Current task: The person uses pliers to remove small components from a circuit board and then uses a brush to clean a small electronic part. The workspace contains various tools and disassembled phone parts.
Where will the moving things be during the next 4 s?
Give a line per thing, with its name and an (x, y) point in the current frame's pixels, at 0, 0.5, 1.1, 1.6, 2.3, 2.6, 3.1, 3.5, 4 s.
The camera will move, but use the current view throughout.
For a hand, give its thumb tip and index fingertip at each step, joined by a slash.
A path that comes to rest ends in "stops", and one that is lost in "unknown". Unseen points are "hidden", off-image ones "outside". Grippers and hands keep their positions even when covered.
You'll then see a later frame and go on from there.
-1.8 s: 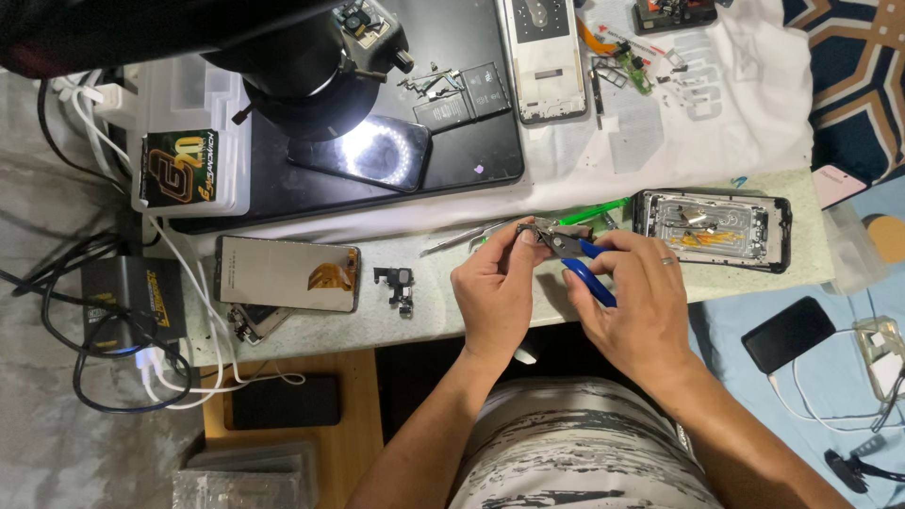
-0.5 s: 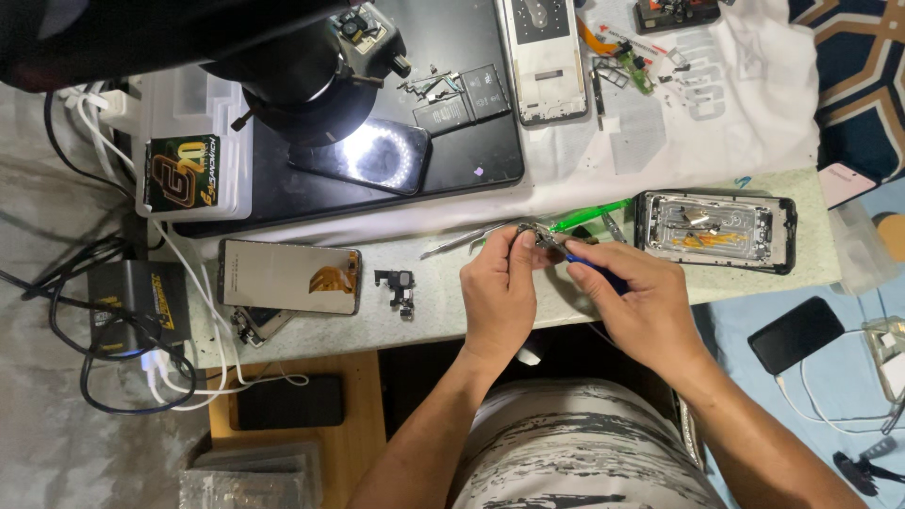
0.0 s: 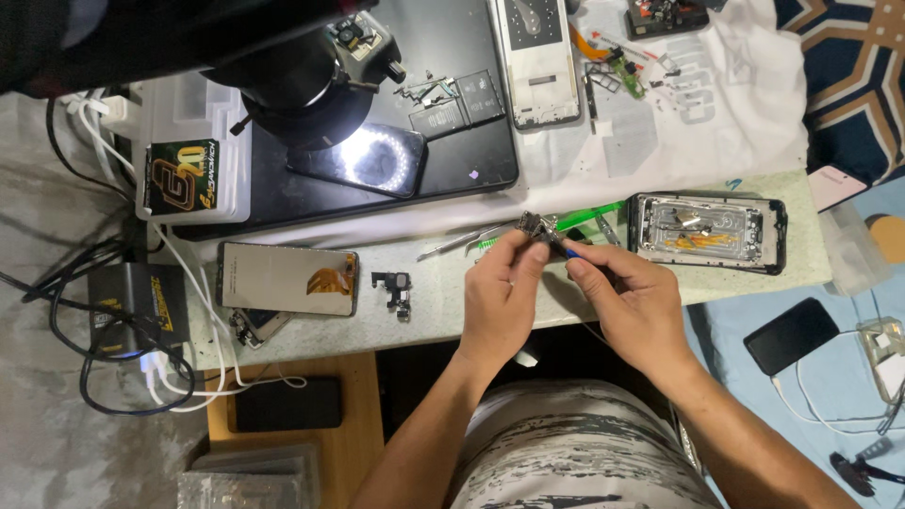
blue-handled cutting pliers: (573, 254) (569, 256) (585, 260) (693, 203) (718, 250) (722, 252) (726, 254) (710, 259) (607, 263)
narrow phone circuit board: (534, 230) (532, 236) (539, 239) (531, 240) (545, 242) stops
right hand: (575, 268)/(569, 246) (578, 265)/(565, 251) (582, 269)/(587, 240) (685, 210)/(686, 179) (707, 266)/(749, 260) (709, 270)/(748, 271) (711, 277)/(749, 278) (689, 284)/(727, 269) (597, 291)/(625, 241)

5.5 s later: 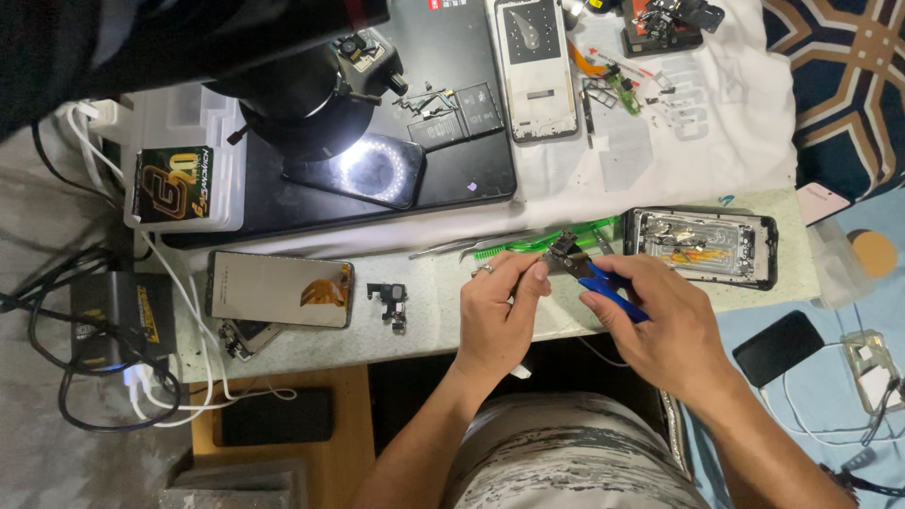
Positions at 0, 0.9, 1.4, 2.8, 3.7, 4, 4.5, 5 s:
blue-handled cutting pliers: (600, 281) (594, 281) (624, 290) (608, 298) (584, 293) (673, 266) (572, 281) (559, 283)
narrow phone circuit board: (552, 254) (549, 247) (528, 245) (537, 270) (530, 246) (520, 247) (509, 230) (506, 235)
left hand: (543, 266)/(547, 256) (541, 257)/(544, 252) (519, 249)/(514, 238) (530, 225)/(543, 235) (534, 277)/(540, 262) (519, 272)/(519, 257) (508, 260)/(511, 237) (510, 261)/(512, 246)
right hand: (586, 300)/(601, 261) (577, 297)/(601, 266) (621, 319)/(642, 296) (616, 325)/(609, 283) (582, 307)/(591, 285) (636, 284)/(650, 253) (568, 306)/(588, 294) (556, 304)/(579, 284)

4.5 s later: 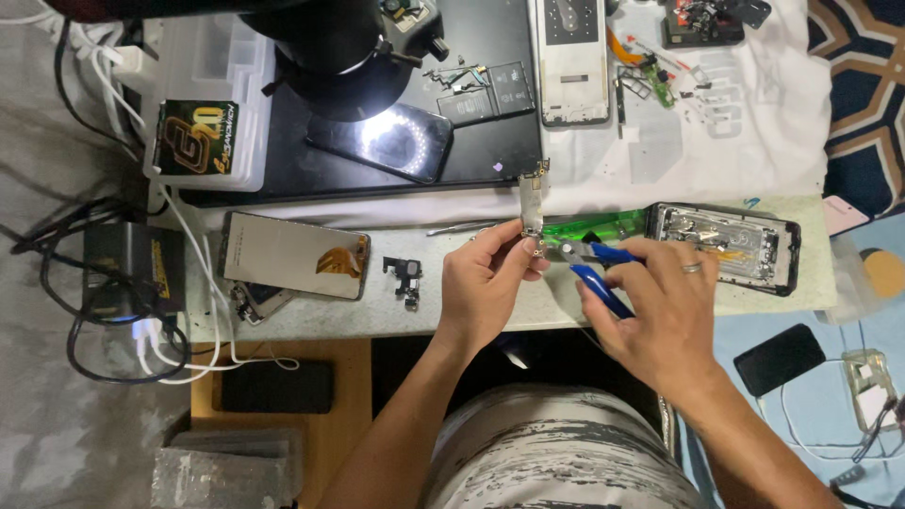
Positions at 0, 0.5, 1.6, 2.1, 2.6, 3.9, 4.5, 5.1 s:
blue-handled cutting pliers: (594, 266) (581, 267) (573, 273) (607, 272) (598, 267) stops
narrow phone circuit board: (533, 212) (530, 216) (521, 217) (543, 217) (536, 214) (552, 216) (560, 216) (559, 228)
left hand: (530, 242)/(534, 220) (532, 242)/(535, 228) (534, 242)/(537, 230) (548, 248)/(549, 232) (539, 245)/(543, 212) (535, 242)/(542, 227) (537, 247)/(548, 234) (537, 250)/(552, 241)
right hand: (588, 291)/(610, 279) (576, 289)/(603, 268) (567, 289)/(589, 258) (605, 291)/(621, 252) (594, 293)/(622, 281) (583, 290)/(593, 257) (626, 264)/(603, 282) (613, 287)/(611, 284)

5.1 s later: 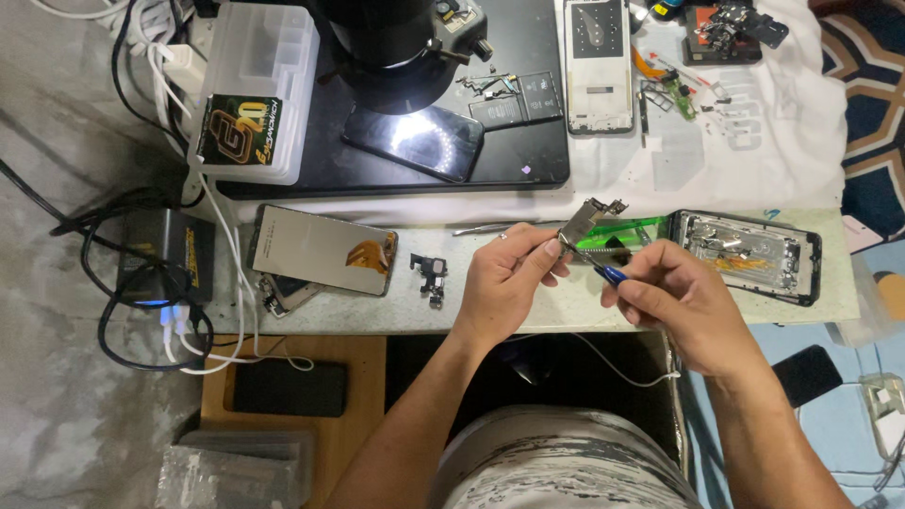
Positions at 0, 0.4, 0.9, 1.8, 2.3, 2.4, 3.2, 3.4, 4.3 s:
blue-handled cutting pliers: (608, 271) (606, 270) (607, 268) (602, 267) (609, 253) (618, 258) (618, 265) (617, 265) (606, 263)
narrow phone circuit board: (577, 226) (559, 219) (561, 219) (569, 221) (574, 219) (574, 218) (563, 218) (564, 219) (570, 223)
left hand: (555, 246)/(569, 240) (546, 236)/(556, 229) (550, 238)/(558, 230) stops
right hand: (627, 286)/(626, 284) (604, 296)/(629, 284) (599, 296)/(620, 280) (597, 284)/(600, 252) (623, 268)/(615, 243) (615, 276)/(622, 242) (606, 293)/(634, 282) (607, 292)/(633, 281) (600, 287)/(624, 252)

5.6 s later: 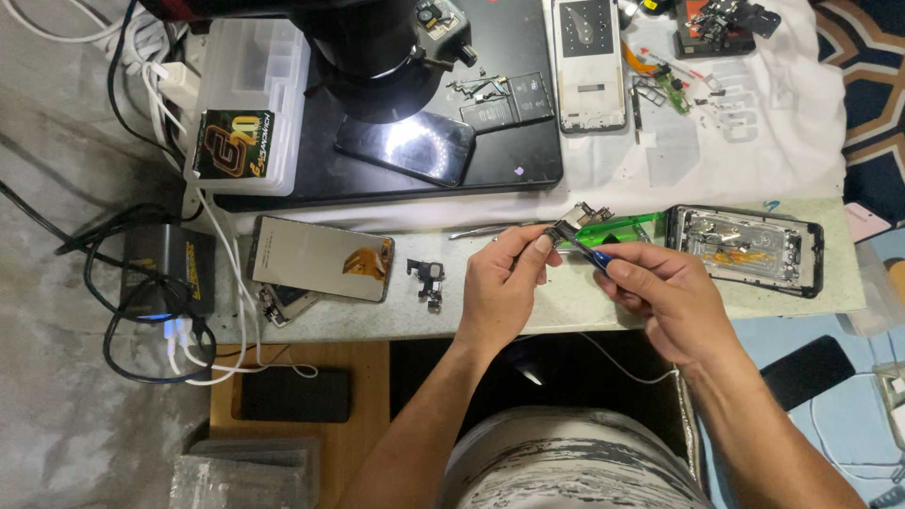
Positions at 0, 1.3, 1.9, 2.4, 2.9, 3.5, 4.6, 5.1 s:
blue-handled cutting pliers: (597, 259) (607, 267) (597, 259) (591, 257) (591, 259) (601, 254) (612, 246) (622, 241)
narrow phone circuit board: (564, 228) (546, 219) (546, 221) (548, 221) (549, 220) (553, 219) (557, 222) (544, 227)
right hand: (617, 267)/(600, 254) (600, 291)/(632, 282) (588, 286)/(614, 260) (585, 280)/(610, 247) (587, 280)/(600, 239) (596, 269)/(594, 239) (612, 262)/(614, 248) (616, 269)/(643, 254)

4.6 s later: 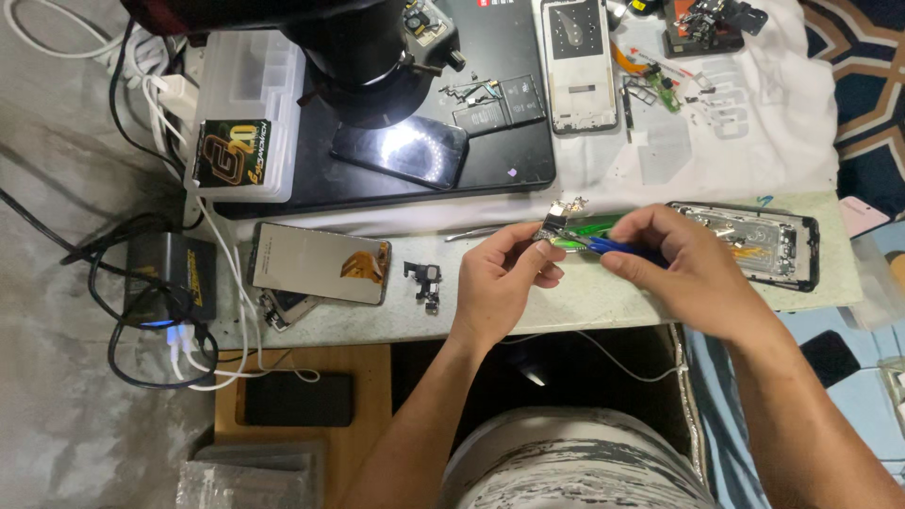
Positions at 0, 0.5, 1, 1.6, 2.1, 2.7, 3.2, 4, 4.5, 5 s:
blue-handled cutting pliers: (608, 246) (616, 241) (597, 255) (587, 261) (589, 259) (669, 214) (670, 239) (785, 268) (792, 267) (793, 273)
narrow phone circuit board: (553, 223) (540, 229) (541, 233) (545, 227) (549, 227) (537, 225) (539, 233) (535, 238) (536, 236) (523, 225)
small metal shield cover: hidden hidden hidden hidden (550, 221) (629, 160) (646, 199) (729, 230) (742, 234) (750, 243)
left hand: (544, 245)/(553, 227) (539, 241)/(542, 231) (539, 242)/(541, 222) (534, 237)/(547, 221) (539, 236)/(550, 222) (531, 230)/(541, 217) (522, 227)/(544, 218) (505, 227)/(541, 220) (507, 226)/(541, 218) (506, 231)/(523, 204)
right hand: (608, 261)/(611, 248) (611, 268)/(638, 253) (590, 282)/(614, 266) (584, 279)/(594, 238) (577, 276)/(591, 238) (655, 236)/(669, 203) (681, 260)/(675, 236) (768, 279)/(811, 251) (785, 284)/(828, 288) (761, 294)/(809, 289)

